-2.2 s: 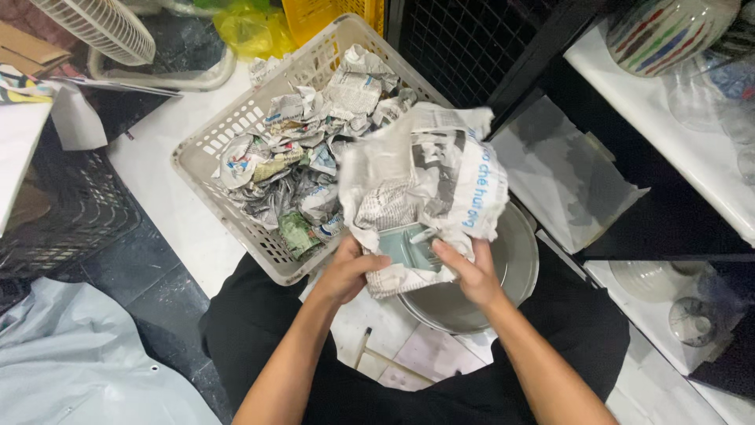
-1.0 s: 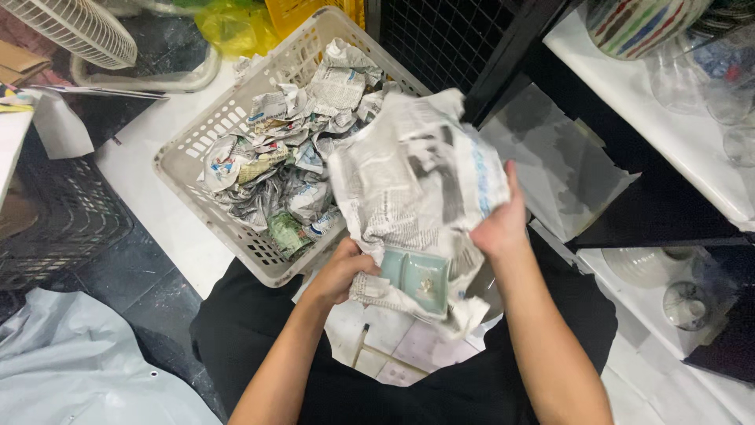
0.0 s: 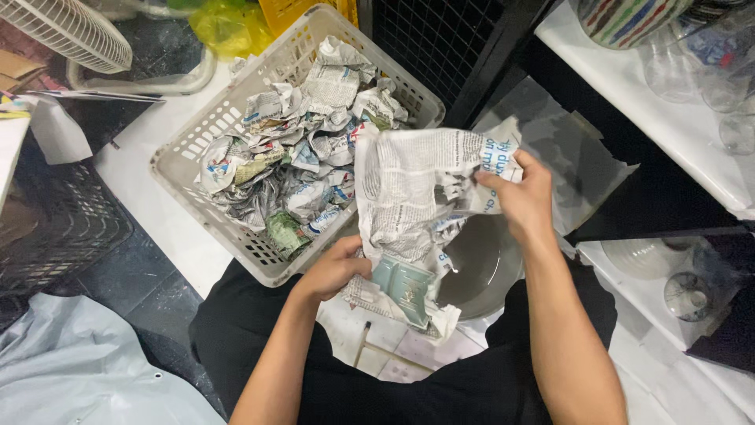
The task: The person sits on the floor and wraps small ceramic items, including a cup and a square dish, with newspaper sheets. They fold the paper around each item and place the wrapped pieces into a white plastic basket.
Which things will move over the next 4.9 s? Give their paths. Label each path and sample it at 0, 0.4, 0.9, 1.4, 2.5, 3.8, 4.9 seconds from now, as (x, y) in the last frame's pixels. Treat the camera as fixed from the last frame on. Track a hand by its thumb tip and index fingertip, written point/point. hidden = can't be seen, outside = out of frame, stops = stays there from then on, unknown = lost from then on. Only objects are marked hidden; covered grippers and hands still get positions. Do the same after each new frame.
pale green square ceramic dish: (402, 287) (404, 278) (398, 264) (390, 240) hidden hidden hidden
newspaper sheet with blue headline and torn edges: (419, 201) (413, 197) (393, 189) (384, 188) (397, 203) (384, 242) (410, 238)
left hand: (370, 268)/(386, 248) (370, 266)/(386, 246) (360, 255)/(372, 239) (352, 238)/(359, 235) (381, 238)/(382, 217) (358, 228)/(364, 211) (399, 270)/(391, 231)
right hand: (479, 175)/(486, 155) (498, 161)/(486, 140) (436, 213)/(442, 181) (431, 295)/(426, 183) (420, 222)/(416, 202) (405, 293)/(395, 215) (429, 221)/(419, 217)

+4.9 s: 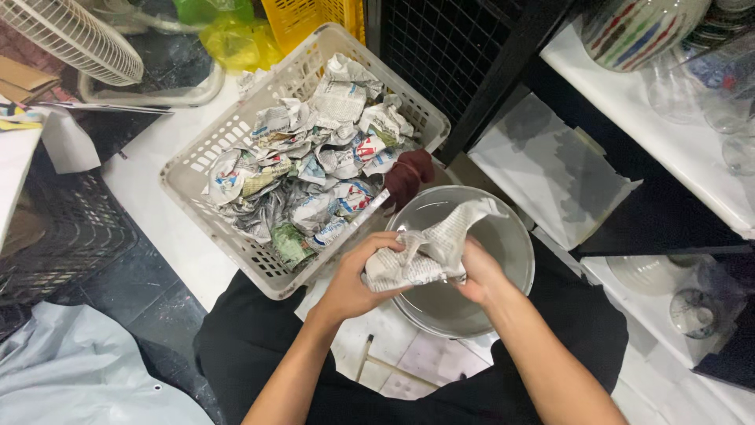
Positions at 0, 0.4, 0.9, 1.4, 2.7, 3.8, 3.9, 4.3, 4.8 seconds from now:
newspaper sheet with blue headline and torn edges: (419, 256) (402, 233) (401, 247) (401, 263) (400, 268) (355, 171) (360, 157) (357, 151) (357, 139)
left hand: (409, 288)/(401, 249) (391, 255)/(392, 241) (391, 250)/(382, 221) (383, 241)/(396, 237) (387, 254)/(396, 237) (339, 180)/(343, 158) (336, 173)/(337, 149) (325, 162)/(325, 140) (346, 168)/(347, 147)
right hand: (438, 239)/(427, 234) (422, 258)/(422, 228) (416, 252)/(417, 232) (414, 257)/(415, 226) (414, 252)/(408, 230) (375, 176)/(362, 163) (386, 174)/(374, 144) (399, 171)/(381, 137) (367, 111)/(358, 104)

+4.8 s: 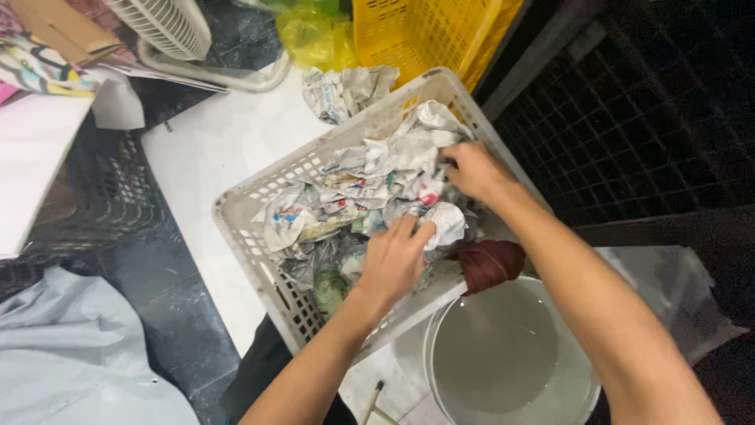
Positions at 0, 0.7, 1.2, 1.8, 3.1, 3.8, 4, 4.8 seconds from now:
newspaper sheet with blue headline and photo: (419, 142) (419, 142) (419, 142) (408, 132) (424, 220) outside (558, 401) (587, 359)
left hand: (418, 251)/(428, 233) (460, 247)/(476, 237) (437, 267)/(453, 251) (394, 222)/(390, 179) (350, 203)/(357, 212) outside outside outside/(624, 413)
right hand: (449, 172)/(441, 160) (456, 196)/(442, 174) (436, 219)/(445, 175) (427, 151)/(418, 138) (538, 200)/(538, 195) (640, 401)/(645, 368) (669, 420)/outside outside

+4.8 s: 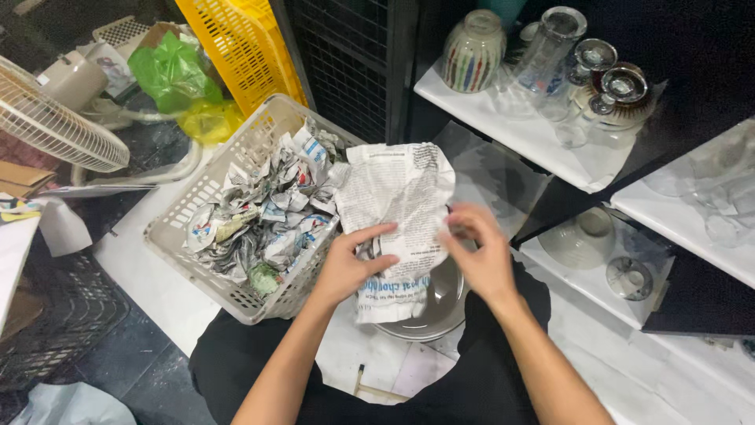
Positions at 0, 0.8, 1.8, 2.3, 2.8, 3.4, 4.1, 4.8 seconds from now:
newspaper sheet with blue headline and photo: (395, 224) (393, 218) (323, 220) (321, 227) (301, 217) (295, 204) (312, 213) (311, 218)
small clear stemmed glass: (583, 122) hidden (356, 236) (357, 233) (355, 233) hidden hidden hidden
left hand: (395, 262)/(394, 228) (408, 263)/(400, 206) (317, 247)/(316, 230) (295, 225)/(309, 219) (324, 248)/(341, 237) (318, 252)/(324, 232) (311, 260)/(323, 242) (305, 246)/(328, 245)
right hand: (445, 232)/(455, 217) (571, 129)/(574, 96) (347, 244)/(347, 225) (343, 244)/(348, 228) (338, 247)/(346, 226) (328, 257)/(329, 230) (362, 223)/(352, 217) (365, 240)/(355, 220)

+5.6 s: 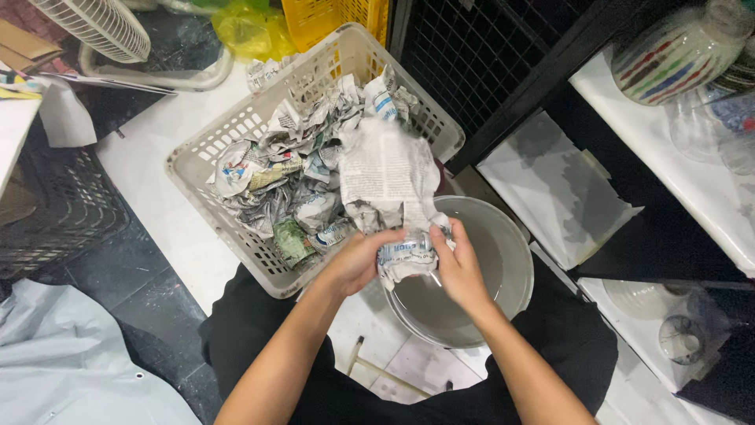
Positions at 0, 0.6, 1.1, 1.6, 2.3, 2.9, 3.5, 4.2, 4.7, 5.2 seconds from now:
newspaper sheet with blue headline and photo: (393, 195) (415, 187) (409, 175) (406, 185) (413, 207) (410, 219) (428, 211) (423, 214) (423, 233) (409, 212)
left hand: (401, 232)/(412, 225) (419, 271)/(406, 233) (398, 237)/(397, 230) (384, 225)/(360, 203) (390, 243)/(390, 210) (391, 238)/(391, 211) (393, 242)/(398, 197) (394, 245)/(394, 222) (420, 259)/(403, 236) (402, 236)/(403, 214)
right hand: (432, 231)/(429, 223) (462, 213)/(452, 205) (464, 222)/(442, 197) (437, 247)/(428, 227) (436, 242)/(426, 222) (414, 251)/(415, 237) (438, 238)/(435, 242) (443, 236)/(438, 237) (444, 235)/(436, 236) (436, 266)/(431, 222)

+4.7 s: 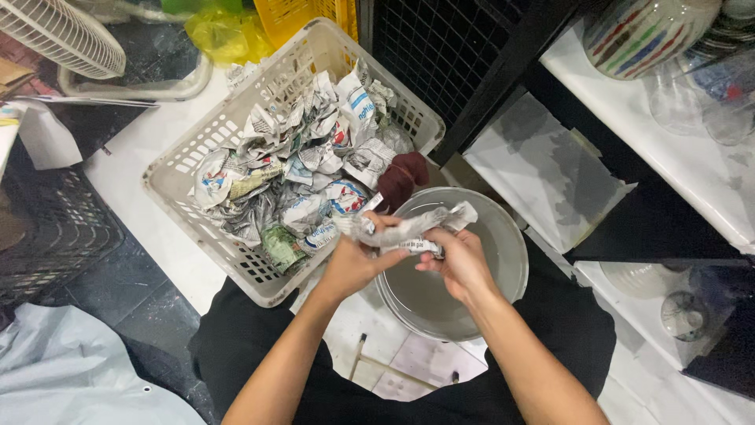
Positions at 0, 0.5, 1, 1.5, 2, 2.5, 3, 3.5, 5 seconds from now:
newspaper sheet with blue headline and photo: (408, 230) (392, 210) (394, 214) (397, 220) (400, 225) (404, 238) (398, 244) (402, 239) (395, 275)
left hand: (405, 258)/(387, 236) (386, 236)/(387, 213) (384, 232)/(378, 201) (393, 241)/(389, 214) (399, 242)/(396, 209) (400, 257)/(404, 237) (389, 241)/(396, 231) (399, 247)/(403, 236) (413, 288)/(418, 281)
right hand: (431, 231)/(423, 232) (422, 264)/(414, 219) (422, 249)/(414, 228) (414, 269)/(415, 219) (413, 252)/(412, 224) (419, 245)/(417, 226) (405, 274)/(402, 236) (416, 245)/(413, 234) (390, 247)/(389, 249)

